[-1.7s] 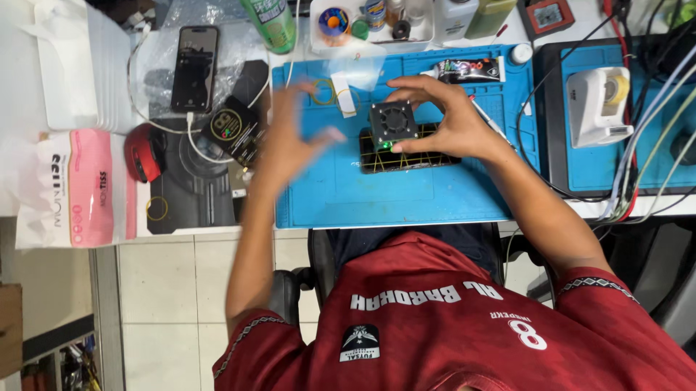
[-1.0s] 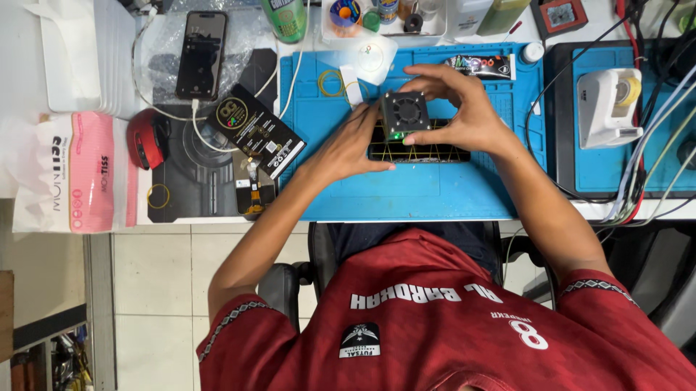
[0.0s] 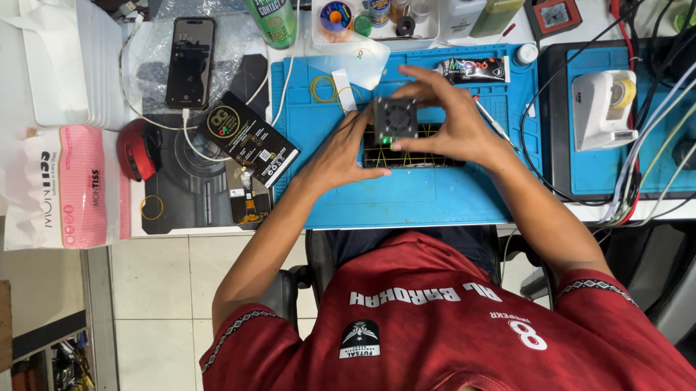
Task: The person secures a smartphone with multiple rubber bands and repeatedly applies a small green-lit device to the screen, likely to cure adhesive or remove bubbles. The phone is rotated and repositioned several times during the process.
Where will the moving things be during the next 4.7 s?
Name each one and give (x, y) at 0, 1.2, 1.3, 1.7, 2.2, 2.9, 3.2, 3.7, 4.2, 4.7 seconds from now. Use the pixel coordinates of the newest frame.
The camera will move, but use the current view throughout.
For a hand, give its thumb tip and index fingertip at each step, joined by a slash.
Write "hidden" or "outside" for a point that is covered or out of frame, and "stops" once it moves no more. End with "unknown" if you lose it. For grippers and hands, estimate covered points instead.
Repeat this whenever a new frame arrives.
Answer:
small black fan with green light: (396, 119) (396, 133) (410, 115) (449, 114) (466, 126) (471, 108) (470, 105) (477, 105) (483, 110) (477, 108)
left hand: (388, 177)/(373, 99) (384, 177)/(370, 95) (383, 176)/(370, 94) (384, 175)/(377, 98) (389, 173)/(383, 101) (364, 176)/(356, 116) (368, 173)/(361, 129) (415, 150)/(410, 114) (449, 133)/(441, 118) (451, 128)/(444, 112)
right hand: (396, 152)/(399, 68) (403, 159)/(395, 67) (411, 143)/(409, 50) (449, 143)/(435, 62) (469, 150)/(443, 82) (470, 137)/(452, 71) (467, 133)/(453, 65) (476, 135)/(459, 67) (481, 140)/(460, 70) (477, 138)/(457, 72)

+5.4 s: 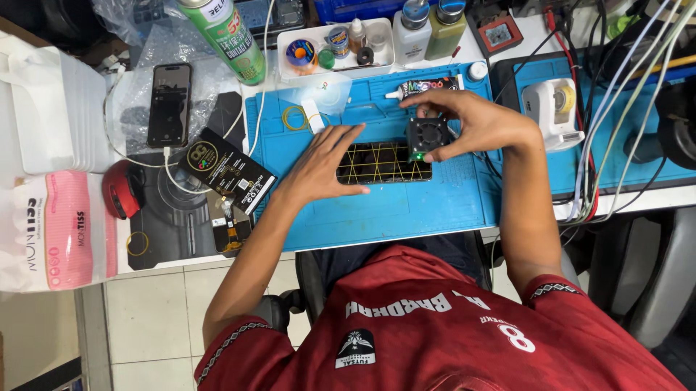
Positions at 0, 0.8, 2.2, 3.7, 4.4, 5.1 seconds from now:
small black fan with green light: (427, 136) (403, 148) (439, 97) (467, 73) (422, 113) (431, 83)
smartphone wrapped in yellow rubber bands: (384, 163) (381, 163) (384, 130) (388, 121) stops
left hand: (368, 194)/(363, 124) (365, 191)/(351, 117) (360, 87)/(411, 106) (359, 83)/(416, 86) (349, 82)/(402, 90) (352, 84)/(409, 94)
right hand: (431, 161)/(401, 106) (410, 172)/(379, 119) (420, 119)/(460, 67) (454, 108)/(511, 59) (418, 138)/(460, 81) (419, 111)/(475, 58)

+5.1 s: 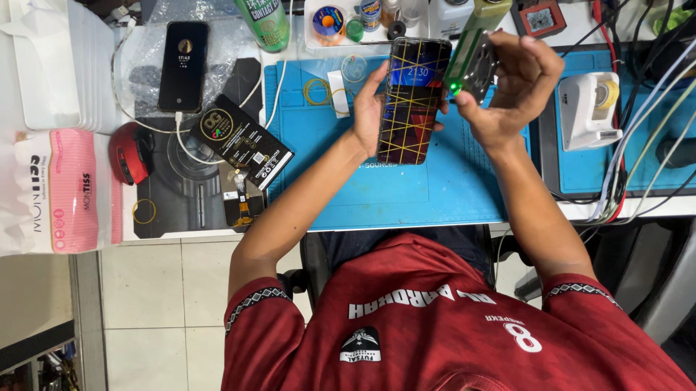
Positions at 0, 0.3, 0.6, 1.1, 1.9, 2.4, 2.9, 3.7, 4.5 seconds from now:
small black fan with green light: (472, 65) (478, 61) (485, 60) (484, 62) (485, 62) (474, 69) (488, 61) (503, 59) (488, 68)
left hand: (383, 61)/(443, 76) (384, 61)/(445, 77) (386, 59)/(449, 74) (382, 60)/(444, 75) (385, 61)/(447, 74) (385, 63)/(442, 77) (395, 69)/(446, 88) (382, 61)/(423, 40) (393, 67)/(444, 74)
right hand: (455, 95)/(525, 41) (459, 93)/(533, 38) (464, 92)/(541, 38) (465, 95)/(539, 40) (465, 94)/(541, 39) (450, 105)/(527, 45) (450, 96)/(532, 45) (479, 85)/(560, 35) (463, 94)/(542, 44)

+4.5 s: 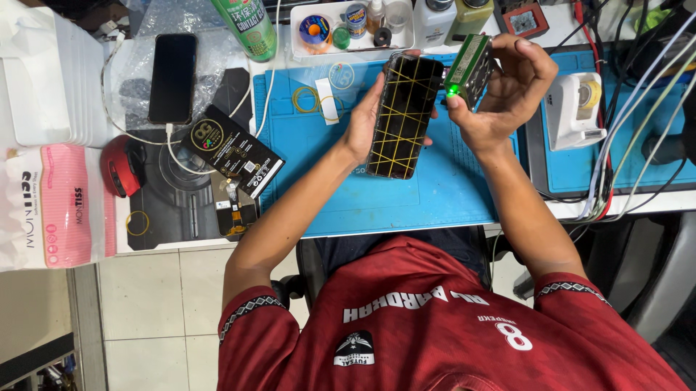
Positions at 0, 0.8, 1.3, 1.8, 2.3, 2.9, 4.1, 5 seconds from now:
small black fan with green light: (470, 72) (432, 94) (439, 84) (428, 96) (415, 126) (440, 79) (441, 86) (448, 68)
left hand: (379, 73)/(429, 77) (376, 77)/(415, 81) (389, 78)/(431, 96) (388, 79)/(426, 92) (387, 77)/(418, 85) (385, 78)/(425, 94) (385, 79)/(421, 89) (387, 78)/(426, 92)
right hand: (447, 98)/(521, 46) (420, 126)/(462, 53) (435, 111)/(471, 29) (430, 120)/(447, 48) (416, 146)/(419, 80) (420, 105)/(465, 42) (418, 110)/(465, 52) (424, 100)/(474, 29)

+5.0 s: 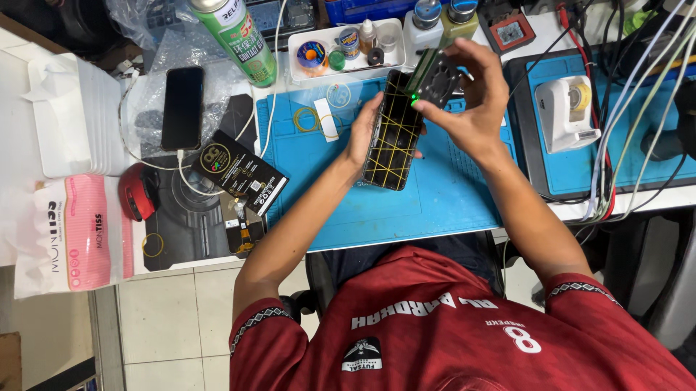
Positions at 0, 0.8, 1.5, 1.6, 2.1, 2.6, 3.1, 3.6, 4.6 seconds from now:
small black fan with green light: (433, 79) (410, 125) (402, 145) (409, 120) (403, 136) (404, 127) (430, 78) (428, 81) (402, 147)
smartphone wrapped in yellow rubber bands: (395, 130) (389, 124) (389, 121) (390, 123) (388, 120) (387, 119) (403, 134) (399, 131) (386, 118)
left hand: (379, 92)/(417, 103) (368, 88)/(402, 91) (365, 88)/(400, 87) (368, 89)/(403, 91) (361, 88)/(399, 87) (361, 86)/(398, 83) (384, 101)/(421, 106) (377, 95)/(418, 103) (358, 88)/(396, 81)
right hand: (413, 111)/(454, 42) (419, 147)/(418, 83) (414, 167)/(404, 85) (415, 146)/(421, 64) (411, 157)/(425, 58) (414, 152)/(424, 55) (417, 113)/(461, 28) (420, 112)/(455, 30) (411, 167)/(401, 96)

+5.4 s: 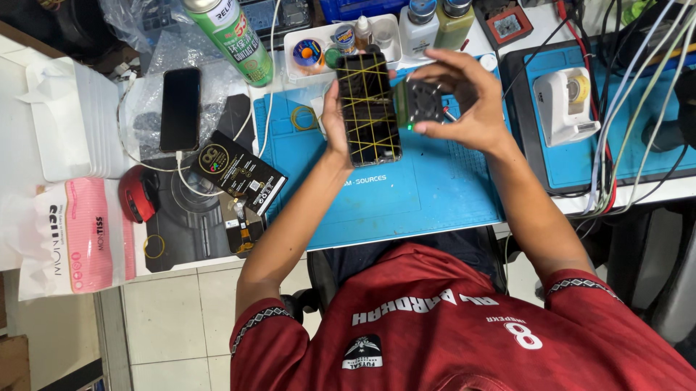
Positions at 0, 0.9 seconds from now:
small black fan with green light: (419, 104) (431, 85)
smartphone wrapped in yellow rubber bands: (369, 109) (401, 132)
left hand: (337, 79)/(382, 65) (381, 98)/(422, 102)
right hand: (418, 129)/(430, 50) (428, 114)/(460, 33)

